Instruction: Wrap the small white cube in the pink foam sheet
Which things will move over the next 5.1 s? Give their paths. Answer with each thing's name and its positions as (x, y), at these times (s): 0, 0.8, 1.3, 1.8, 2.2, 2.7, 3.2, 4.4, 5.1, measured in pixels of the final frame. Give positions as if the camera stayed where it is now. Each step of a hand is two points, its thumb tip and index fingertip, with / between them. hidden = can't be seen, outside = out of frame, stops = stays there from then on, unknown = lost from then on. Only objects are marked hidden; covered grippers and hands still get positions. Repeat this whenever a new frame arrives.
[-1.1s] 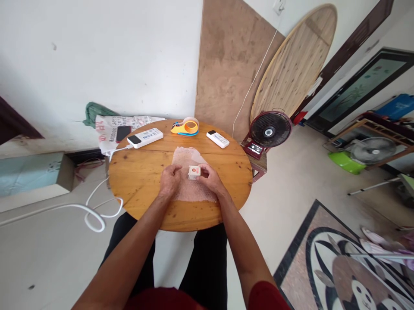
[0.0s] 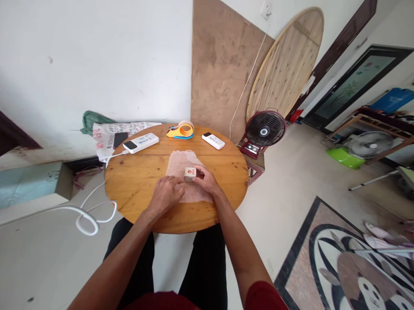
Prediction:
pink foam sheet: (188, 177) (188, 170) (190, 167) (189, 167) (190, 168) (189, 169) (188, 170) stops
left hand: (181, 188)/(184, 184) (181, 181)/(182, 183) (186, 167)/(186, 166) (190, 168)/(188, 170) (188, 169)/(186, 171) (187, 171)/(185, 173) (185, 172)/(185, 173) (183, 173)/(179, 176) (179, 176)/(168, 174)
right hand: (192, 179)/(192, 168) (207, 164)/(199, 162) (199, 171)/(198, 168) (200, 169)/(198, 167) (199, 171)/(198, 171) (199, 172)/(201, 174) (197, 172)/(198, 174) (193, 175)/(189, 175) (190, 177)/(189, 175)

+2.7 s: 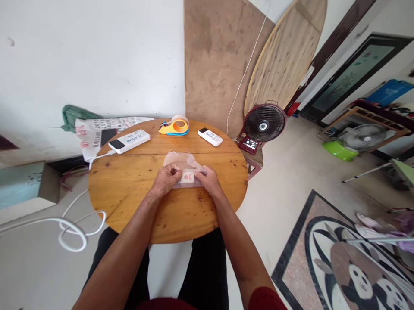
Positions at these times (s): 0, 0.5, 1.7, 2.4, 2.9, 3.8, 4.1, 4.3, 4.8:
pink foam sheet: (184, 171) (183, 171) (182, 172) (180, 172) (181, 171) (188, 172) (192, 170) stops
left hand: (182, 173)/(180, 175) (180, 174)/(179, 174) (177, 176)/(173, 178) (174, 178)/(162, 176) (175, 181)/(170, 183) (186, 181)/(188, 182) stops
right hand: (195, 173)/(198, 175) (194, 173)/(195, 175) (189, 176)/(185, 177) (185, 179)/(184, 177) (185, 179)/(184, 177) (195, 174)/(187, 173) (203, 173)/(198, 169) (202, 174)/(202, 172) (201, 179)/(206, 176)

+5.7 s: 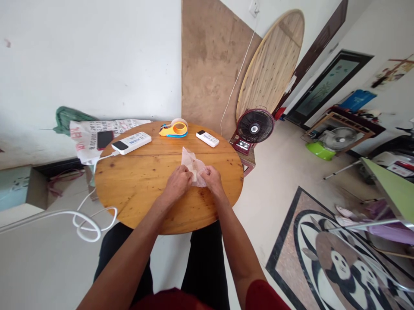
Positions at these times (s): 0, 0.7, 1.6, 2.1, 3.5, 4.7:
left hand: (191, 177)/(191, 181) (189, 178)/(192, 173) (191, 178)/(190, 175) (190, 178)/(192, 175) (191, 177)/(193, 174) (192, 176)/(196, 171)
right hand: (201, 172)/(202, 169) (195, 167)/(193, 165) (199, 170)/(195, 159) unknown

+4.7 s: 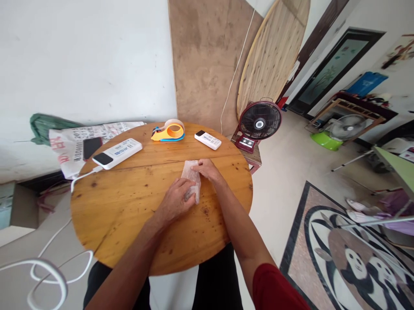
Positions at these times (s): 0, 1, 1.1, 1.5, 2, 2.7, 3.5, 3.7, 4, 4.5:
pink foam sheet: (191, 180) (190, 180) (190, 182) (188, 187) (187, 194) (187, 198) (188, 185) stops
left hand: (191, 193)/(196, 185) (190, 190)/(191, 182) (189, 190)/(189, 183) (190, 188)/(184, 175) (187, 193)/(187, 184) (185, 201)/(189, 188) (188, 181)/(188, 178) (187, 181)/(188, 176) (187, 181)/(188, 175) (190, 187)/(189, 178)
right hand: (191, 168)/(195, 170) (193, 175)/(196, 175) (193, 178)/(196, 178) (193, 187)/(195, 188) (194, 197)/(191, 198) (194, 202)/(186, 199) (189, 191)/(190, 171) (193, 187)/(189, 173) stops

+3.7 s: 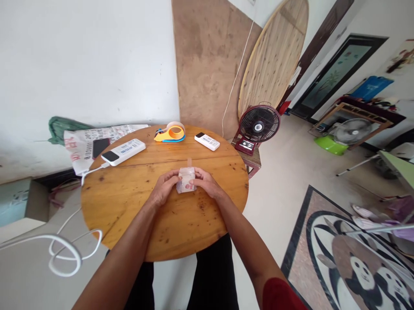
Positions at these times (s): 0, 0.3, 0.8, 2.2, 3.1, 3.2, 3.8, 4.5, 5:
left hand: (184, 176)/(186, 172) (184, 176)/(186, 171) (187, 181)/(187, 174) (187, 179)/(187, 176) (186, 181)/(187, 177) (186, 181)/(187, 177) (186, 180)/(185, 176) (185, 179)/(186, 176) (182, 176)/(184, 180)
right hand: (189, 182)/(186, 169) (188, 180)/(187, 169) (187, 180)/(189, 169) (188, 180)/(186, 170) (188, 180)/(185, 174) (187, 180)/(185, 176) (188, 179)/(184, 179) (186, 183)/(184, 183) (187, 181)/(183, 179)

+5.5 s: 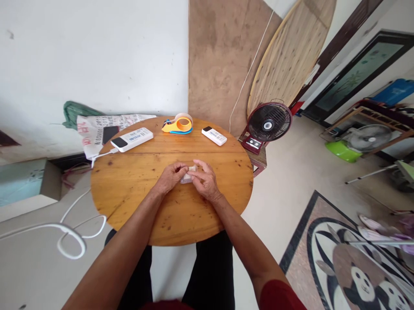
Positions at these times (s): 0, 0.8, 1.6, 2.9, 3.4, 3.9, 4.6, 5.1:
left hand: (190, 169)/(189, 171) (190, 168)/(188, 165) (188, 167)/(186, 163) (191, 169)/(185, 157) (191, 170)/(186, 157) (193, 170)/(190, 158) (191, 168)/(191, 160) (193, 169)/(194, 161)
right hand: (193, 175)/(188, 173) (196, 173)/(194, 169) (199, 171)/(196, 166) (193, 160)/(195, 150) (194, 161)/(190, 157) (194, 162)/(190, 159) (193, 168)/(188, 164) (196, 168)/(188, 162)

